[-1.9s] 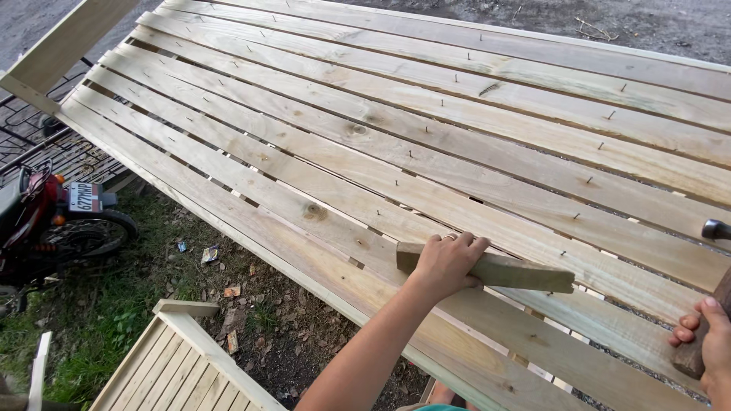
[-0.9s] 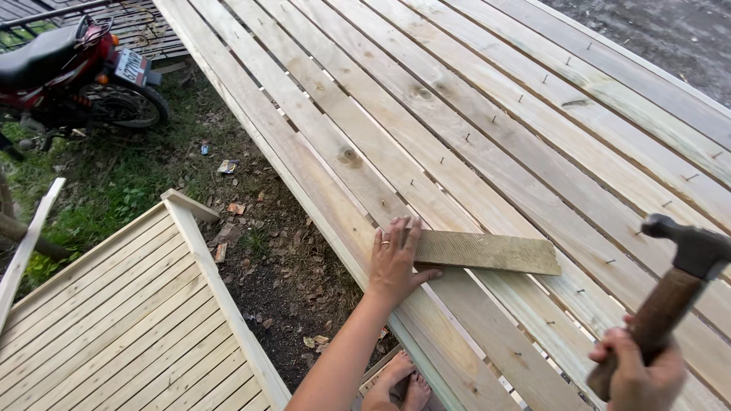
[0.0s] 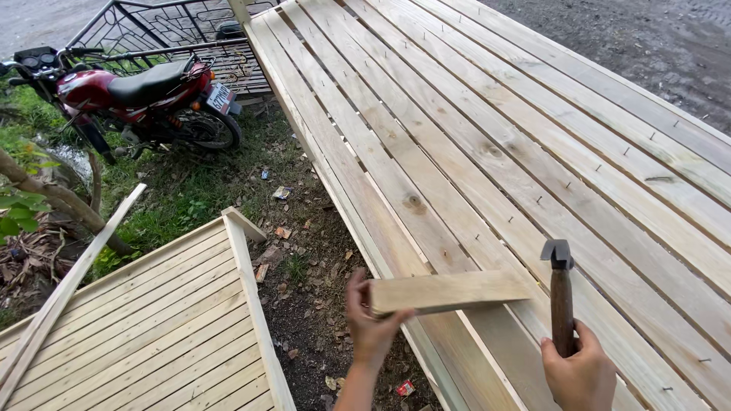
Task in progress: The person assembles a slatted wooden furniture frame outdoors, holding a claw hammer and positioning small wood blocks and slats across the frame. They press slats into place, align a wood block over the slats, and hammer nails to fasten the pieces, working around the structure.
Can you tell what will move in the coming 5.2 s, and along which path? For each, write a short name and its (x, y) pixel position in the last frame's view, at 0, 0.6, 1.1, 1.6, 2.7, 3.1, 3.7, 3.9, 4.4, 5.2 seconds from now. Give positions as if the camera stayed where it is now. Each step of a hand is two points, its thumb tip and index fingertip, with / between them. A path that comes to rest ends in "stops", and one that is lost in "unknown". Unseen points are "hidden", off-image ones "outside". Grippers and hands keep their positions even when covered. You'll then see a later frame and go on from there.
claw hammer with wooden handle: (561, 297) (472, 290) (465, 306) hidden outside outside outside outside outside (268, 403)
rough wood block: (448, 292) (296, 320) (336, 379) outside outside outside outside outside outside outside
small wooden stool: outside outside outside outside outside outside outside outside (302, 409) (317, 366)
left hand: (414, 310)/(367, 268) (257, 291)/(266, 275) (343, 357)/(329, 338) (356, 408)/(349, 379) outside outside outside outside outside (252, 394)/(257, 382)
right hand: (545, 337)/(572, 321) (472, 344)/(488, 306) (472, 361)/(490, 327) unknown

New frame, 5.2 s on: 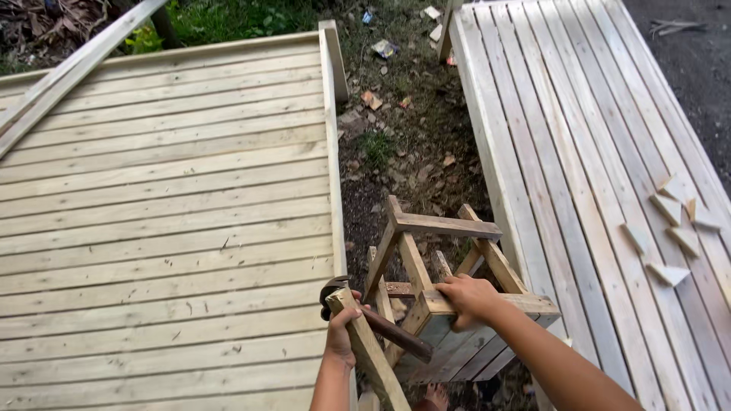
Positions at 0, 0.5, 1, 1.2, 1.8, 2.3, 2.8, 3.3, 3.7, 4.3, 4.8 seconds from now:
claw hammer with wooden handle: (377, 324) (390, 130) (400, 51) (404, 46) (396, 42) (390, 45) outside outside outside outside outside
rough wood block: (369, 354) (383, 94) (392, 7) (393, 5) (389, 12) (382, 16) outside outside outside outside outside
small wooden stool: (457, 297) (455, 108) (445, 28) (442, 25) (433, 24) (425, 10) outside outside outside hidden hidden
left hand: (358, 300)/(360, 283) (377, 110)/(378, 106) (391, 38)/(389, 43) (393, 35)/(391, 40) (386, 34)/(384, 40) (379, 33)/(376, 41) outside outside outside outside outside
right hand: (455, 327)/(434, 287) (454, 142)/(436, 121) (438, 61)/(427, 54) (437, 53)/(427, 54) (420, 40)/(406, 43) (431, 50)/(417, 38) outside outside outside outside outside

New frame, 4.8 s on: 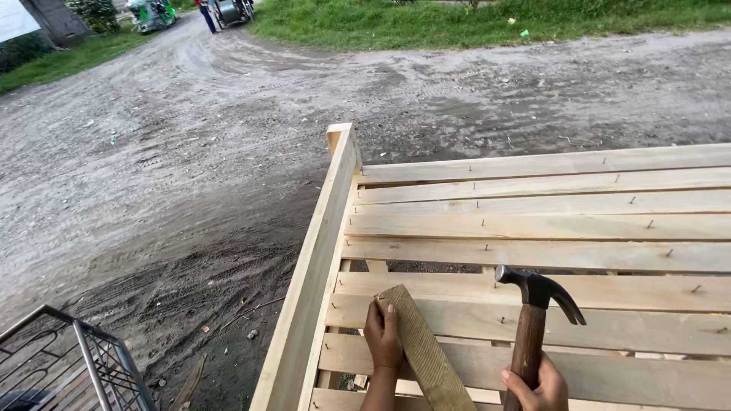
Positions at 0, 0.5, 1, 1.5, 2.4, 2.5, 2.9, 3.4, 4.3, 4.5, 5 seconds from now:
claw hammer with wooden handle: (529, 340) (527, 365) (540, 371) (533, 360) (699, 407) (705, 408) (691, 395) (577, 329) (538, 370) (652, 410) outside
rough wood block: (426, 356) (448, 384) (447, 370) (451, 373) (521, 315) (544, 320) (544, 325) (544, 325) (544, 325) (544, 325) (550, 338)
left hand: (391, 297)/(392, 292) (421, 319)/(407, 311) (430, 335)/(416, 323) (437, 326)/(420, 316) (470, 266)/(463, 259) (503, 269)/(492, 259) (431, 335)/(431, 318) (403, 393)/(390, 355) (420, 386)/(408, 342) (491, 367)/(471, 317) (585, 331)/(506, 276)
right hand: (498, 360)/(508, 344) (498, 371)/(509, 363) (510, 371)/(519, 360) (508, 361)/(515, 357) (668, 390)/(664, 398) (672, 392)/(666, 402) (662, 384)/(662, 390) (560, 360)/(561, 344) (510, 385)/(525, 380) outside outside

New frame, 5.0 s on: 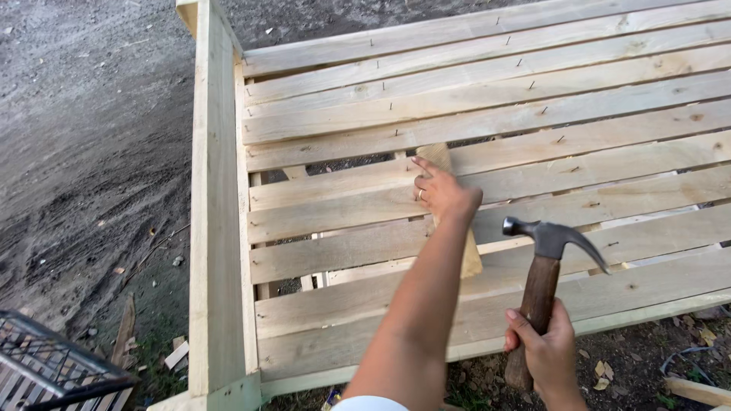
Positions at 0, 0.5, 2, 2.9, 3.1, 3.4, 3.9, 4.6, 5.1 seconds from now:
claw hammer with wooden handle: (537, 299) (469, 247) (491, 287) (505, 265) (481, 278) (496, 272) (478, 269) (375, 307) (324, 296)
rough wood block: (450, 210) (310, 266) (351, 292) (352, 283) (353, 284) (355, 283) (358, 284) (365, 287) (365, 287)
left hand: (474, 193)/(413, 160) (358, 244)/(311, 216) (393, 282)/(355, 266) (389, 282)/(357, 269) (389, 283)/(359, 269) (388, 284)/(360, 269) (391, 285)/(362, 270) (324, 316)/(312, 302) (322, 342)/(308, 313)
right hand: (510, 308)/(524, 306) (446, 270)/(460, 256) (503, 317)/(506, 281) (505, 298)/(508, 275) (502, 307)/(502, 275) (502, 303)/(502, 280) (494, 308)/(495, 282) (381, 355)/(374, 320) (326, 324)/(336, 305)

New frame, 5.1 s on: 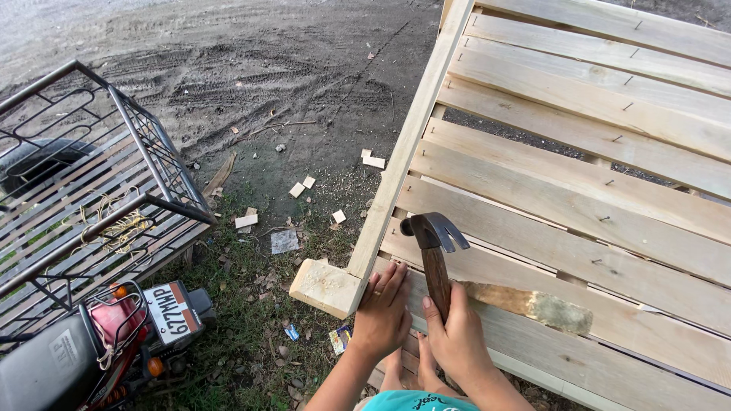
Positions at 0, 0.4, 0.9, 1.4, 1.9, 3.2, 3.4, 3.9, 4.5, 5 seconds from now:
claw hammer with wooden handle: (436, 274) (436, 263) (458, 262) (454, 265) (421, 254) (654, 320) (573, 301) (440, 256) (426, 262) (439, 253)
rough wood block: (525, 305) (525, 305) (525, 305) (525, 305) (525, 305) (577, 228) (568, 218) (565, 233) stops
left hand: (404, 310)/(406, 277) (412, 308)/(410, 267) (411, 311)/(411, 275) (407, 308)/(403, 301) (402, 307)/(401, 301) (585, 216)/(557, 215) (532, 237)/(530, 220) (414, 289)/(416, 257) (412, 308)/(423, 291) (408, 303)/(415, 299)
right hand: (427, 301)/(441, 288) (430, 293)/(443, 279) (441, 296)/(456, 281) (437, 287)/(455, 277) (422, 287)/(438, 280) (611, 343)/(608, 311) (544, 318)/(545, 311) (437, 284)/(451, 273) (433, 277)/(451, 271) (440, 277)/(456, 271)

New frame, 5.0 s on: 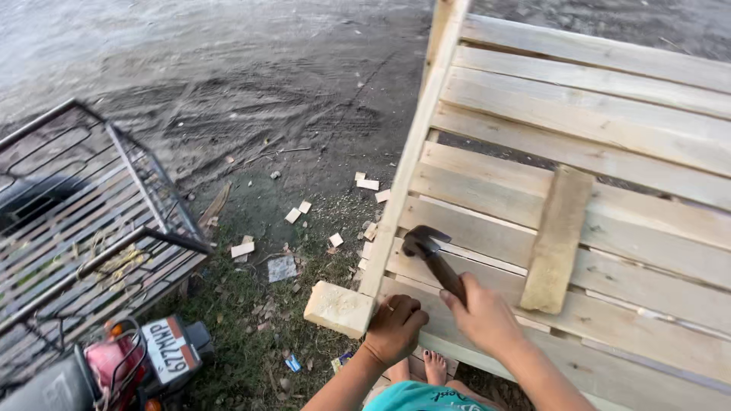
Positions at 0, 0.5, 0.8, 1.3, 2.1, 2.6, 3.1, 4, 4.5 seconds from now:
claw hammer with wooden handle: (443, 272) (676, 276) (687, 275) (663, 266) (688, 276) stops
rough wood block: (557, 240) (557, 240) (557, 240) (557, 240) (556, 260) (596, 216) (615, 217) stops
left hand: (416, 323)/(423, 319) (465, 236)/(465, 205) (480, 218)/(472, 183) (467, 234)/(459, 205) (468, 237)/(453, 210) (476, 247)/(476, 211) (477, 245)/(465, 225) (452, 295)/(451, 285) (453, 285)/(456, 268)
right hand: (446, 295)/(460, 289) (649, 284)/(687, 277) (656, 270)/(686, 257) (642, 260)/(668, 257) (508, 279)/(567, 247) (560, 248)/(590, 212) (502, 273)/(502, 252) (470, 307)/(486, 288) (479, 288)/(493, 265)

